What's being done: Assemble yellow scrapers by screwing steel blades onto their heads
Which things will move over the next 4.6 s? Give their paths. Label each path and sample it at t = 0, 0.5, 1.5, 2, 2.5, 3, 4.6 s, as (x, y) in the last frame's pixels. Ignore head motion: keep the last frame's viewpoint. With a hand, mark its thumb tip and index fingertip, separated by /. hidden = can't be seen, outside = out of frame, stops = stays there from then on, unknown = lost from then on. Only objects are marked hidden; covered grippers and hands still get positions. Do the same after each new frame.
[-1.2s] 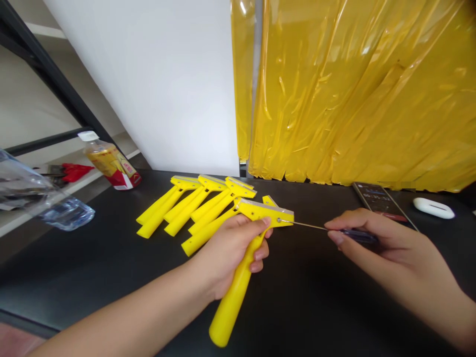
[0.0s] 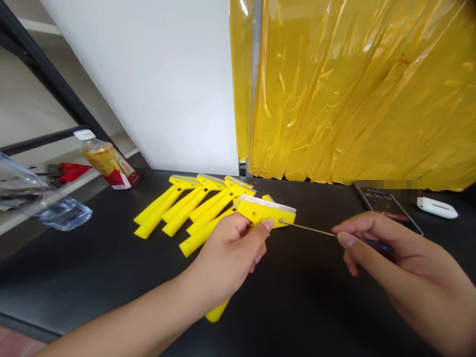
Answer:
small screwdriver with dark red handle: (353, 239) (350, 250) (335, 250) (322, 243) (319, 243) (319, 241) (309, 238)
left hand: (274, 218)/(259, 249) (269, 218)/(249, 250) (269, 221)/(268, 241) (264, 212)/(243, 246) (263, 214)/(247, 245) (267, 218)/(247, 251) unknown
right hand: (338, 238)/(334, 239) (335, 256)/(337, 240) (330, 261)/(329, 250) (324, 256)/(319, 250) (322, 252)/(318, 254) (323, 252)/(318, 250) (307, 240)/(296, 240)

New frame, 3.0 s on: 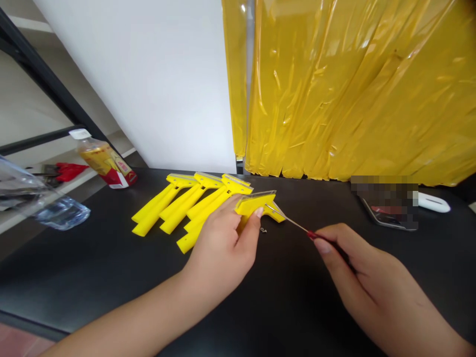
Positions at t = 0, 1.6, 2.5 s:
yellow scraper with steel blade: (244, 220) hidden (240, 231)
small screwdriver with dark red handle: (314, 236) (304, 233) (285, 247)
right hand: (316, 246)/(313, 244) (302, 235)/(292, 236) (291, 242)/(264, 231)

